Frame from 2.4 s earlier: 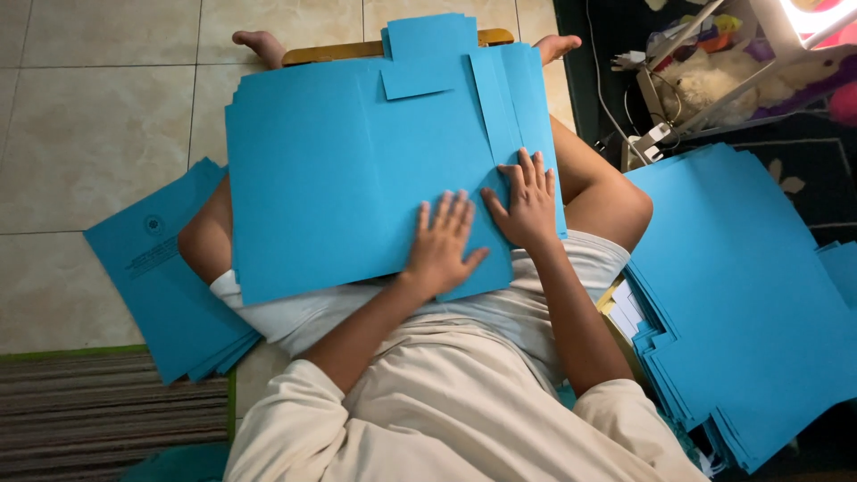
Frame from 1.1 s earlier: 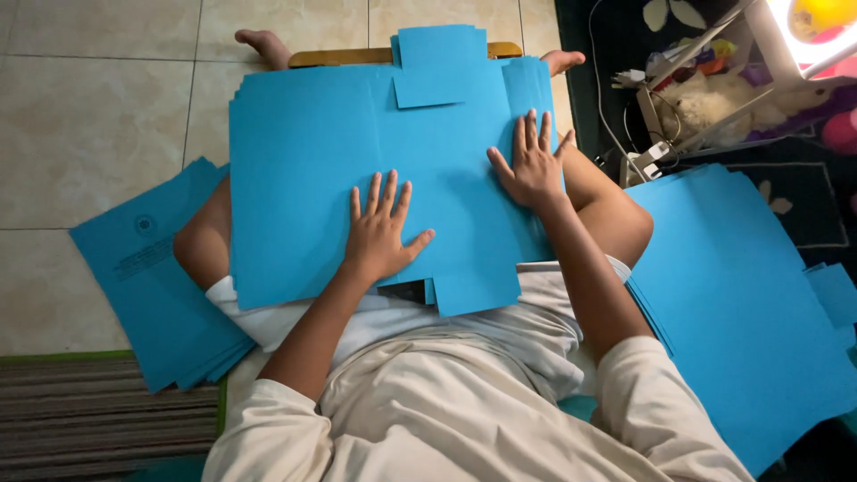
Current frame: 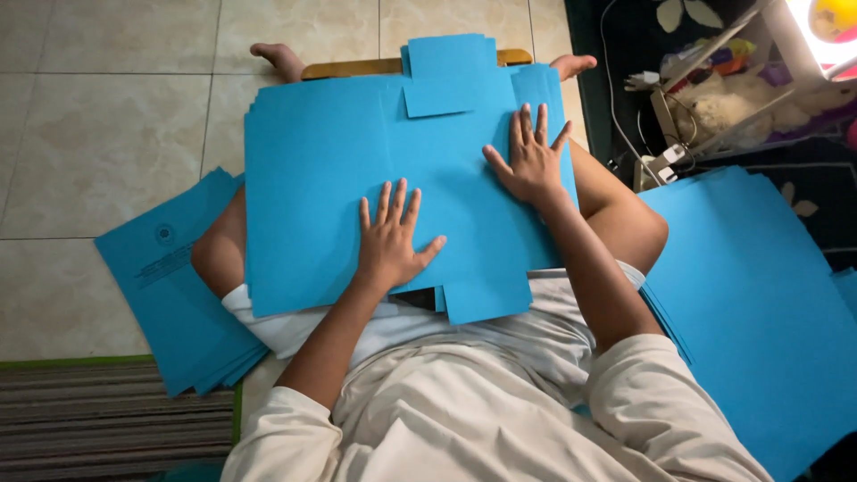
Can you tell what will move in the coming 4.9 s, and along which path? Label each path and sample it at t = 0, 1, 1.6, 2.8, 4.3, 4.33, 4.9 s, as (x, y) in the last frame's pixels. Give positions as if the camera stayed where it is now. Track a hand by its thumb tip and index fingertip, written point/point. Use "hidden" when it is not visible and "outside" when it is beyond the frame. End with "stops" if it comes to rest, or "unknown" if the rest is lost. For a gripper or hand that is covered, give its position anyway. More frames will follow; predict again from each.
left hand: (443, 242)/(417, 193) (443, 242)/(419, 193) (443, 240)/(419, 189) (444, 242)/(419, 194) (425, 147)/(387, 108) (423, 141)/(386, 102) (449, 256)/(422, 204)
right hand: (484, 149)/(516, 116) (508, 182)/(538, 149) (479, 113)/(513, 80) (513, 190)/(542, 158) (459, 184)/(489, 138) stops

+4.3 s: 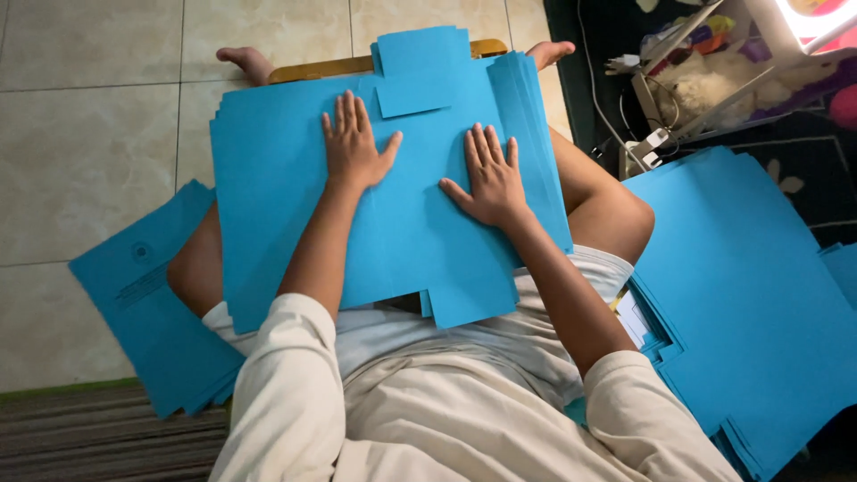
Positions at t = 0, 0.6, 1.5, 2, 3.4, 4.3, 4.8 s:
left hand: (400, 141)/(359, 103) (432, 259)/(401, 207) (446, 178)/(435, 138) (453, 99)/(437, 61) (425, 207)/(395, 156) stops
right hand: (438, 184)/(466, 134) (437, 183)/(466, 134) (446, 171)/(467, 136) (451, 172)/(467, 131) (395, 101)/(406, 63) (491, 230)/(510, 188) (463, 128)/(486, 94)

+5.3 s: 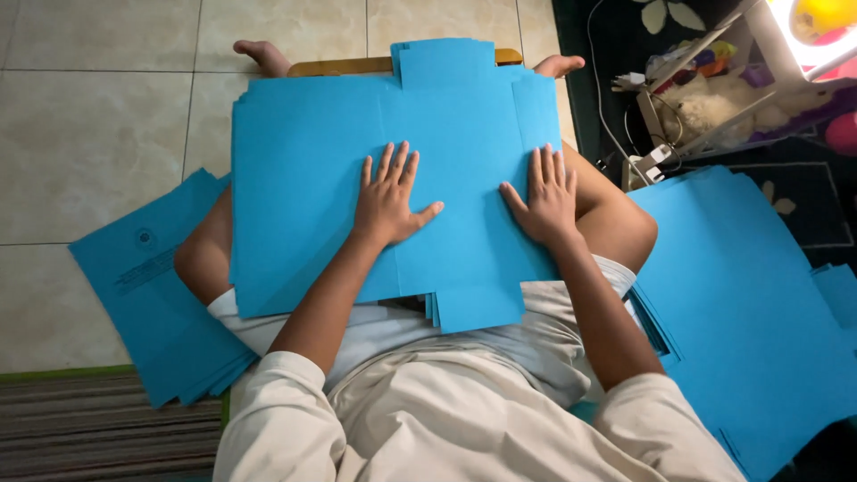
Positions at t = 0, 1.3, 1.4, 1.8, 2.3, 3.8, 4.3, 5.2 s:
blue paper folder: (157, 295) (157, 295) (157, 295) (157, 295) (157, 295) (5, 229) (373, 127) (430, 170)
left hand: (441, 209)/(415, 156) (425, 289)/(427, 218) (425, 290)/(419, 217) (427, 241)/(416, 197) (428, 119)/(397, 82) outside (291, 195)/(248, 177) (376, 243)/(385, 237)
right hand: (500, 186)/(534, 150) (478, 178)/(503, 139) (479, 177)/(503, 138) (478, 177)/(503, 137) (480, 178)/(506, 136) (481, 179)/(506, 139) (482, 182)/(504, 140) (500, 160)/(501, 140)

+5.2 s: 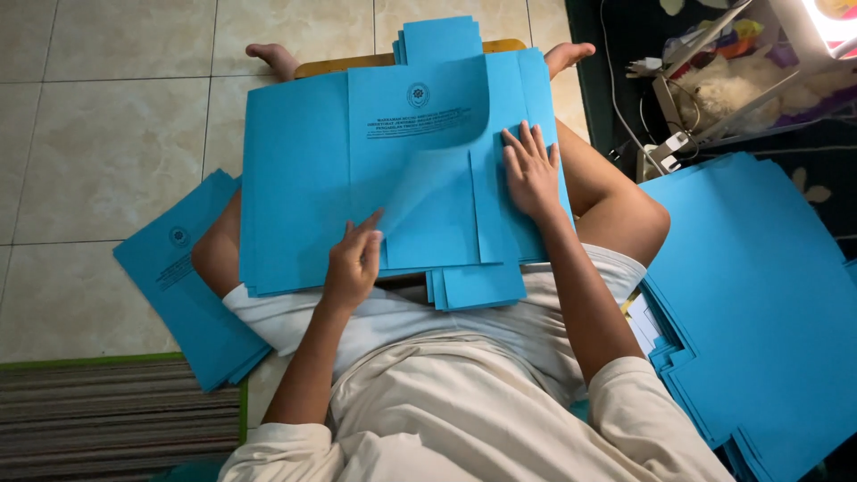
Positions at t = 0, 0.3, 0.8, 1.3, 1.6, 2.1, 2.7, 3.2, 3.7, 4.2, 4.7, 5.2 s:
blue paper folder: (428, 163) (364, 160) (370, 185) (376, 174) (380, 174) (380, 193) (383, 189) (378, 193) (379, 188) (375, 191) (379, 186) (382, 190)
left hand: (376, 236)/(385, 230) (301, 240)/(297, 234) (396, 238)/(374, 198) (413, 163)/(382, 127) (413, 121)/(376, 87) (430, 206)/(394, 156) (431, 212)/(397, 159) (431, 206)/(394, 153) (432, 210)/(396, 156) (432, 209)/(396, 157) (431, 205)/(392, 156) (416, 126)/(372, 87)
right hand: (501, 151)/(502, 131) (473, 181)/(498, 130) (488, 184)/(496, 135) (487, 184)/(500, 134) (486, 184)/(500, 134) (505, 177)/(509, 133) (484, 155)/(510, 120) (465, 121)/(498, 85) (497, 230)/(519, 191) (463, 129)/(488, 92) (455, 175)/(481, 128) (456, 178)/(483, 129)

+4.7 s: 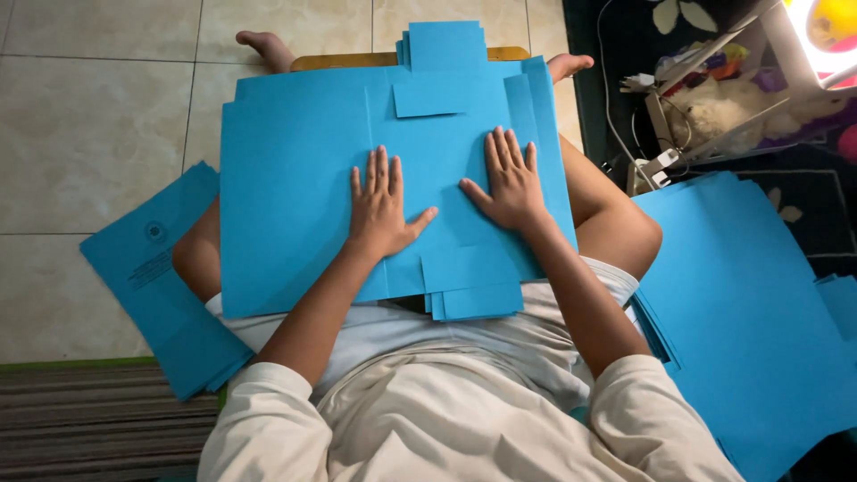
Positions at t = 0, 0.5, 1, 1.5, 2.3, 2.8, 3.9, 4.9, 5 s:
left hand: (434, 214)/(395, 161) (421, 131)/(376, 88) (440, 240)/(411, 176) (501, 312)/(491, 237) (501, 312)/(484, 236) (468, 202)/(446, 150) (480, 138)/(457, 91) (412, 189)/(379, 142) (412, 188)/(379, 142)
right hand: (459, 184)/(487, 137) (460, 187)/(489, 138) (459, 182)/(488, 137) (461, 182)/(489, 137) (462, 183)/(490, 137) (467, 179)/(490, 137) (470, 177)/(490, 133) (453, 125)/(484, 88) (460, 148)/(490, 109)

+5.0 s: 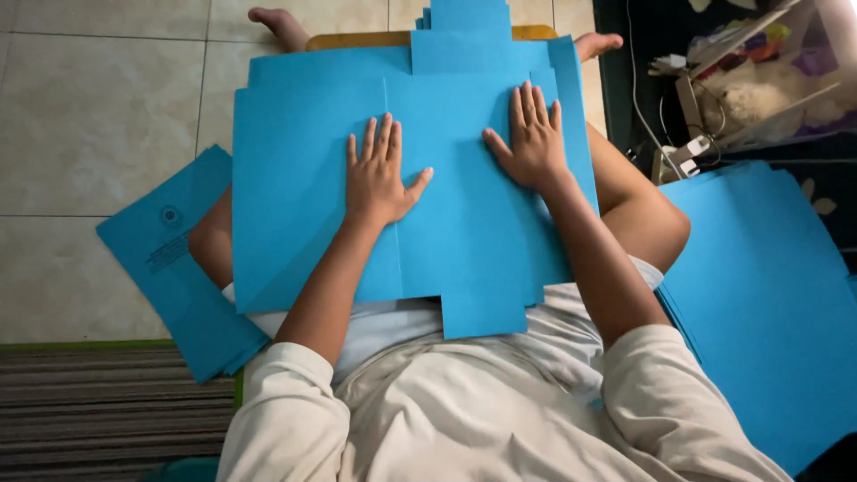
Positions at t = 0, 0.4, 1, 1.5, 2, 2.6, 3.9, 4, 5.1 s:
blue paper folder: (396, 189) (396, 193) (403, 194) (405, 189) (423, 175) (419, 174) (428, 180) stops
blue paper folder: (181, 268) (181, 268) (181, 268) (181, 268) (181, 268) (181, 268) (211, 104) (216, 78) (525, 127)
left hand: (431, 176)/(398, 127) (430, 175)/(396, 126) (429, 176)/(397, 126) (432, 169)/(399, 120) (445, 177)/(420, 113) (377, 222)/(359, 174) unknown
right hand: (482, 135)/(514, 94) (502, 258)/(526, 206) (482, 112)/(508, 76) (489, 217)/(515, 165) (493, 206)/(523, 153) (506, 178)/(529, 135) (509, 173)/(529, 137) (531, 160)/(530, 137) (604, 141)/(577, 194)

